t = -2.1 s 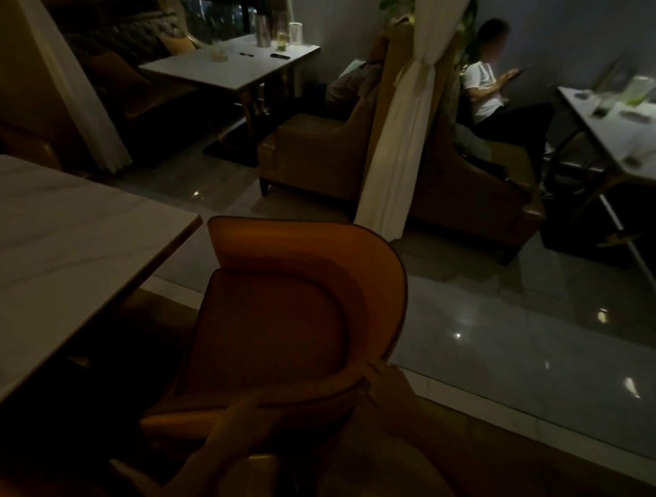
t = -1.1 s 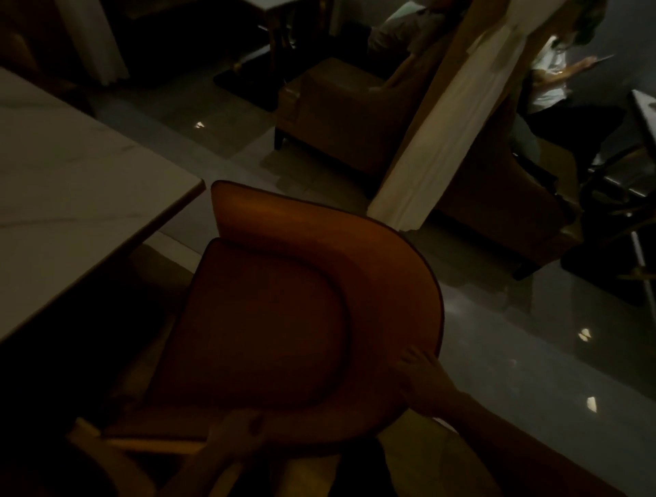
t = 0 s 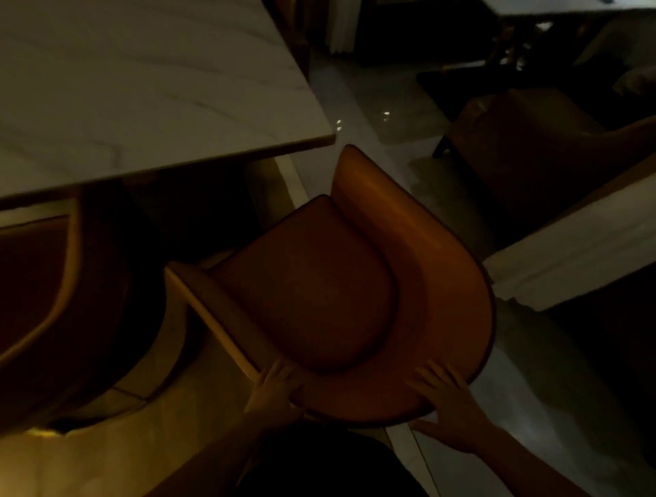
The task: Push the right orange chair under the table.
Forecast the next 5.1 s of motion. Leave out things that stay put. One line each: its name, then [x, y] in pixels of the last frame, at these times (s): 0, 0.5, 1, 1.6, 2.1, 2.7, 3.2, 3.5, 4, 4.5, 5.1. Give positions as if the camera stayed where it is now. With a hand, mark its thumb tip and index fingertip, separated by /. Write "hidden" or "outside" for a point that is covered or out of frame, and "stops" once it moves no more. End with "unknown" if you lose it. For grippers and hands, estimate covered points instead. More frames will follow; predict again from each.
orange leather tub chair: [338, 292] [348, 298] [366, 305] [383, 291] [390, 285] [378, 283] [393, 298] [396, 318] [397, 321] [408, 306] [397, 299]
left hand: [312, 404]/[308, 371] [344, 428]/[332, 381] [423, 422]/[382, 379] [462, 398]/[418, 368] [469, 385]/[424, 351] [446, 364]/[425, 350] [471, 382]/[453, 379] [497, 405]/[472, 397] [496, 401]/[464, 384] [516, 369]/[470, 348] [503, 347]/[470, 335]
right hand: [409, 426]/[401, 380] [471, 399]/[428, 352] [489, 364]/[451, 329] [494, 346]/[448, 326] [489, 361]/[438, 331] [480, 349]/[432, 338] [480, 349]/[444, 352] [503, 357]/[464, 364] [505, 358]/[462, 361] [506, 329]/[466, 326] [504, 293]/[467, 297]

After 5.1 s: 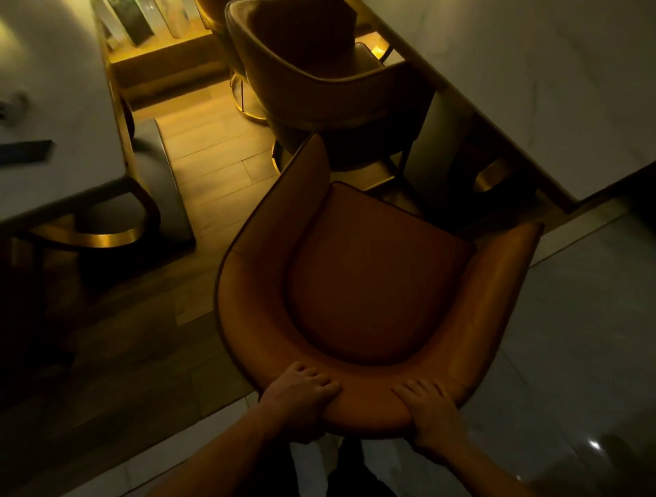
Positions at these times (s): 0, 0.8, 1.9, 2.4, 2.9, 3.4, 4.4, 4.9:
orange leather tub chair: [367, 292] [347, 273] [309, 236] [306, 235] [301, 233] [296, 228] [286, 226] [271, 224]
left hand: [326, 425]/[338, 384] [289, 384]/[308, 357] [222, 314]/[246, 287] [222, 314]/[246, 287] [223, 305]/[245, 285] [222, 304]/[243, 287] [174, 259]/[212, 240] [187, 256]/[213, 245]
right hand: [408, 461]/[393, 403] [362, 429]/[360, 379] [279, 353]/[287, 309] [277, 349]/[286, 307] [278, 350]/[287, 308] [275, 348]/[285, 308] [203, 318]/[238, 277] [201, 303]/[230, 272]

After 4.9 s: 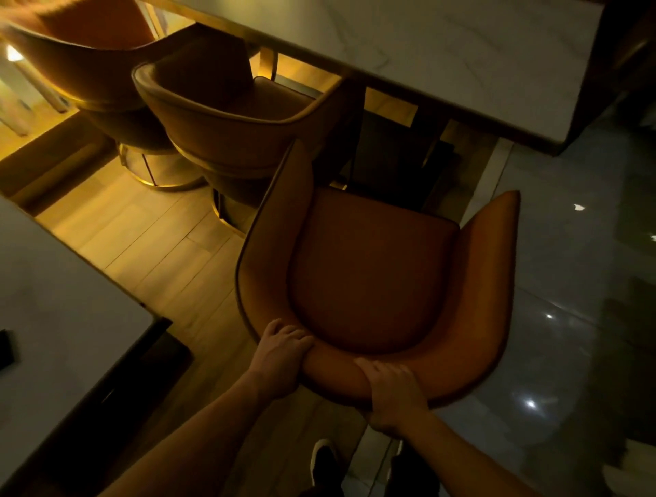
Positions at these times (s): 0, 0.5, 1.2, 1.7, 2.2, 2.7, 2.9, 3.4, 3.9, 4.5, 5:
orange leather tub chair: [371, 282] [371, 284] [371, 281] [373, 277] [374, 273] [376, 269] [379, 265] [383, 242] [386, 228] [389, 214] [401, 189]
left hand: [304, 367]/[321, 337] [297, 366]/[317, 350] [291, 338]/[310, 324] unknown
right hand: [354, 406]/[355, 354] [351, 419]/[354, 359] [359, 402]/[373, 356] unknown

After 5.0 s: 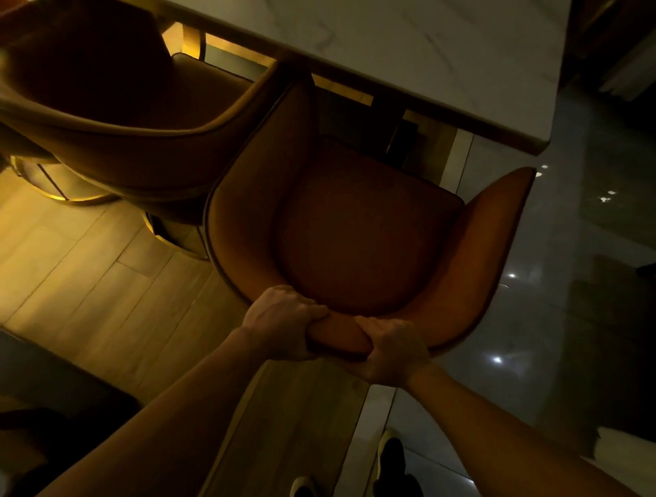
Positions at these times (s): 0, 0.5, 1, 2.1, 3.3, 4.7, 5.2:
orange leather tub chair: [359, 233] [371, 233] [396, 229] [387, 232] [404, 218] [394, 206] [404, 202]
left hand: [330, 353]/[331, 311] [333, 353]/[336, 305] [386, 361]/[369, 311] [399, 347]/[376, 311] [433, 352]/[413, 319] [423, 341]/[402, 306] [414, 330]/[400, 301]
right hand: [334, 356]/[352, 318] [335, 357]/[349, 320] [427, 360]/[398, 313] [501, 264]/[461, 244] [537, 257]/[498, 245] [501, 239]/[464, 228] [496, 273]/[463, 246]

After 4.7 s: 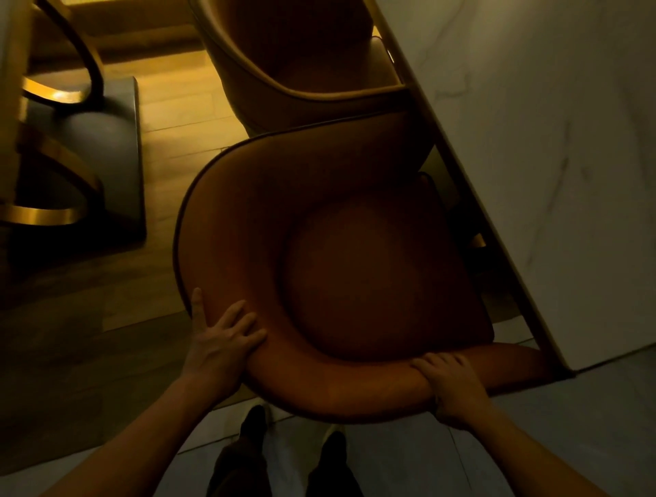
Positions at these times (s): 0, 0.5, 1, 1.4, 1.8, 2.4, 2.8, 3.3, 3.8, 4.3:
orange leather tub chair: [354, 272] [356, 274] [312, 269] [319, 269] [318, 258] [319, 255] [342, 245] [346, 247] [350, 249] [327, 246]
left hand: [231, 384]/[254, 344] [236, 369]/[257, 339] [163, 296]/[199, 274] [183, 282]/[215, 257] [180, 267]/[228, 250] [182, 269]/[217, 263] [231, 265]/[259, 262] [236, 265]/[269, 262] [239, 268]/[270, 264] [219, 284]/[259, 268]
right hand: [428, 405]/[409, 358] [375, 421]/[380, 367] [227, 384]/[259, 361] [210, 352]/[250, 330] [201, 325]/[254, 309] [218, 337]/[250, 313] [259, 334]/[283, 316] [250, 350]/[284, 325] [270, 350]/[294, 321] [237, 318]/[267, 307]

